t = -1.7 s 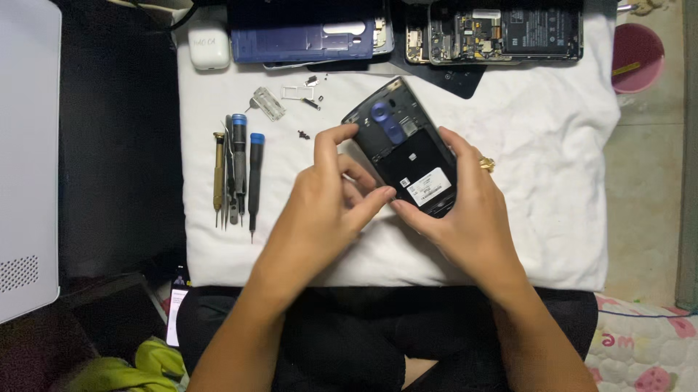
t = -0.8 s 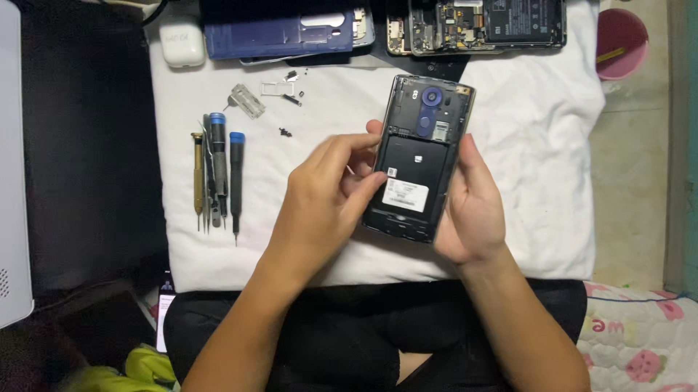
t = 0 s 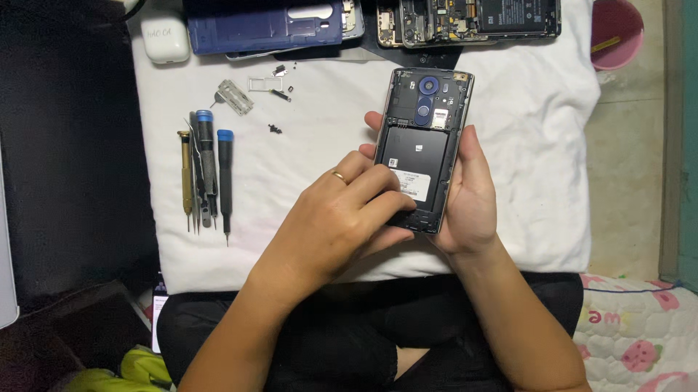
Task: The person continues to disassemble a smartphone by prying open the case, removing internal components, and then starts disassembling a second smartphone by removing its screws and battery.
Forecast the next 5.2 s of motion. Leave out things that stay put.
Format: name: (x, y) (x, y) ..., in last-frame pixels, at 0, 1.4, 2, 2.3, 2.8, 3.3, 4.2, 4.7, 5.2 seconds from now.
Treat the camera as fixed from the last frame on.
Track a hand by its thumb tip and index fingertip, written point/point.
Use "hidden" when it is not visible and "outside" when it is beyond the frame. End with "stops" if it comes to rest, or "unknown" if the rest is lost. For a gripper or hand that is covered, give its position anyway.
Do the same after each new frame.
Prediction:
opened smartphone body with teal circuit board: (423, 150) (413, 158) (408, 161) (408, 161) (409, 162) (411, 163) (410, 168) (389, 197) (388, 198)
black plastic phone midframe: (424, 144) (413, 151) (408, 154) (408, 155) (409, 155) (411, 157) (410, 161) (388, 190) (387, 192)
left hand: (416, 237)/(403, 211) (415, 245)/(403, 220) (417, 251)/(403, 224) (414, 249)/(406, 225) (404, 244)/(408, 223) (405, 250)/(409, 226) (421, 261)/(402, 229) (374, 175)/(381, 142) (347, 173)/(384, 143)
right hand: (470, 131)/(396, 113) (464, 137)/(380, 129) (459, 137)/(377, 136) (458, 138)/(378, 136) (462, 140)/(376, 139) (463, 141)/(379, 139) (453, 149)/(378, 142) (413, 179)/(373, 168) (404, 178)/(356, 211)

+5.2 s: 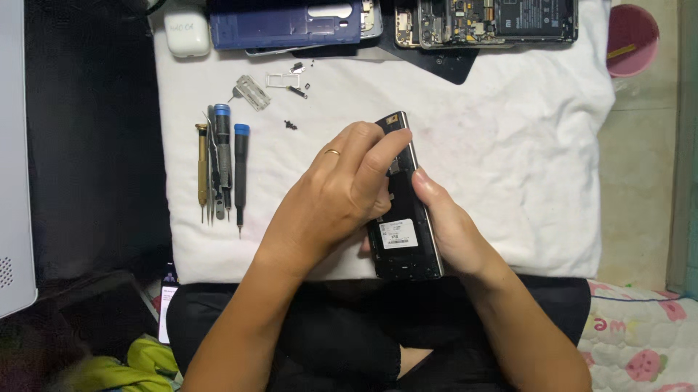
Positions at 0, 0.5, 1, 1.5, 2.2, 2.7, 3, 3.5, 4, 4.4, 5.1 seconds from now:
opened smartphone body with teal circuit board: (401, 197) (426, 169) (440, 171) (445, 176) (437, 180) (429, 183) (428, 183) (429, 185) (437, 182) (424, 182) (435, 172)
black plastic phone midframe: (401, 191) (426, 162) (442, 165) (451, 173) (443, 178) (434, 181) (434, 181) (435, 183) (439, 179) (424, 180) (438, 170)
left hand: (363, 170)/(402, 141) (447, 250)/(420, 201) (443, 283)/(416, 231) (386, 247)/(391, 226) (402, 229)/(409, 225) (426, 233)/(418, 221) (430, 235)/(410, 223) (443, 230)/(406, 217) (431, 228)/(415, 220) (451, 232)/(407, 235) (440, 215)/(436, 193)
right hand: (418, 177)/(368, 209) (470, 155)/(409, 145) (503, 150)/(396, 140) (542, 163)/(511, 94) (510, 200)/(503, 149) (498, 212)/(487, 160) (496, 210)/(484, 161) (505, 221)/(488, 161) (530, 197)/(494, 143) (518, 186)/(481, 126) (466, 198)/(508, 97)

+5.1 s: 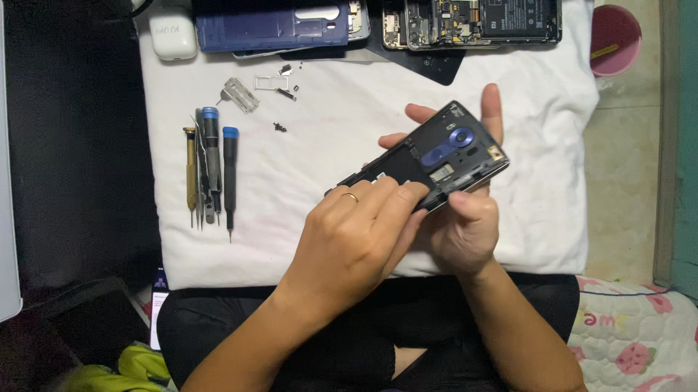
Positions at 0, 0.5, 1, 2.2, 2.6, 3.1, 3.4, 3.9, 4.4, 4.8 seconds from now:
opened smartphone body with teal circuit board: (421, 172) (455, 175) (452, 183) (455, 168) (432, 174) (424, 161) (425, 158) (414, 162) (440, 163) (434, 167)
black plastic phone midframe: (423, 170) (456, 171) (453, 181) (455, 166) (433, 172) (427, 156) (425, 147) (407, 154) (433, 150) (428, 154)
left hand: (427, 214)/(422, 193) (397, 191)/(409, 197) (422, 231)/(436, 216) (397, 213)/(411, 198) (398, 226)/(415, 215) (401, 209)/(414, 190) (388, 192)/(395, 180) (414, 212)/(407, 194) (386, 191)/(398, 183) (382, 201)/(400, 196)
right hand: (450, 197)/(490, 97) (512, 156)/(497, 88) (499, 150)/(478, 91) (525, 154)/(504, 81) (529, 153)/(459, 111) (528, 156)/(460, 123) (435, 227)/(490, 137) (408, 217)/(459, 175) (495, 184)/(516, 136) (480, 199)/(501, 144)

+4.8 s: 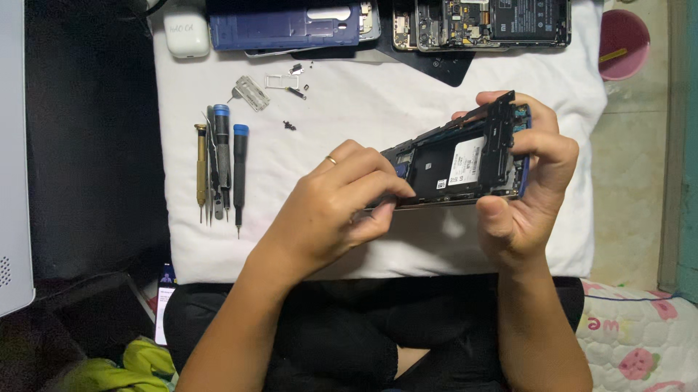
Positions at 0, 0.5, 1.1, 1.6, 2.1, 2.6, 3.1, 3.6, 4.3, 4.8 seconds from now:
opened smartphone body with teal circuit board: (443, 169) (440, 170) (437, 173) (441, 173) (441, 176) (431, 172) (419, 166) (413, 166) stops
black plastic phone midframe: (436, 156) (434, 158) (429, 161) (432, 161) (416, 162) (433, 166) (425, 163) (415, 163) (409, 163) (409, 164)
left hand: (389, 202)/(407, 197) (397, 206)/(401, 205) (385, 207)/(396, 208) (386, 209)/(391, 210) (392, 216)/(381, 204) (403, 193)/(387, 196) (390, 191)/(384, 191) (378, 193)/(375, 175) (329, 154)/(334, 135) (362, 198)/(371, 119)
right hand: (488, 200)/(509, 147) (487, 209)/(507, 153) (483, 223)/(494, 158) (486, 221)/(489, 159) (477, 227)/(487, 163) (469, 222)/(476, 151) (449, 225)/(460, 148) (428, 228)/(452, 130) (433, 210)/(432, 137) (426, 205)/(439, 140)

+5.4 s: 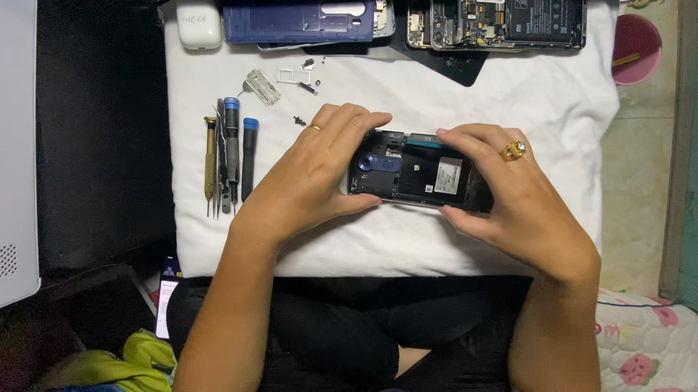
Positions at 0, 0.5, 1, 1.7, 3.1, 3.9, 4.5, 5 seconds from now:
black plastic phone midframe: (420, 168) (433, 164) (415, 132) (399, 146) (295, 28) (322, 20) (308, 15) (296, 2)
left hand: (377, 210)/(388, 126) (380, 219)/(384, 136) (379, 210)/(380, 132) (345, 164)/(396, 168) (239, 54)/(212, 37) (257, 62)/(254, 33) (244, 66)/(235, 32) (240, 65)/(219, 28)
right hand: (445, 215)/(441, 137) (449, 217)/(493, 118) (437, 209)/(447, 129) (401, 195)/(425, 156) (437, 164)/(451, 121) (431, 170)/(427, 136) (421, 222)/(428, 134) (421, 214)/(429, 134)

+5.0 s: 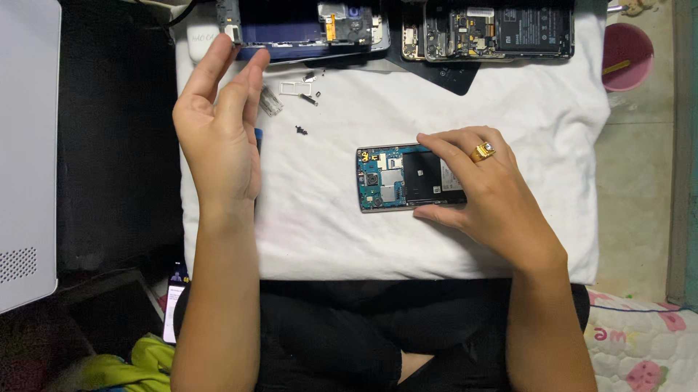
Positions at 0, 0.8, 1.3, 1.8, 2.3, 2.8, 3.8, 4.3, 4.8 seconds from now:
opened smartphone body with teal circuit board: (421, 176) (425, 178) (444, 155) (409, 152) (410, 154) (418, 137) (316, 65) (308, 43) (307, 35)
left hand: (245, 80)/(226, 46) (246, 96)/(209, 39) (368, 162)/(359, 113) (379, 168)/(381, 118) (377, 167)/(380, 118) (416, 199)/(384, 114) (298, 123)/(311, 51) (279, 93)/(303, 24) (276, 76)/(303, 33)
right hand: (418, 218)/(423, 142) (420, 222)/(418, 143) (436, 180)/(468, 110) (439, 177)/(443, 117) (437, 179)/(447, 115) (430, 177)/(461, 116) (414, 175)/(425, 134) (410, 179)/(412, 143) (406, 183)/(401, 154)

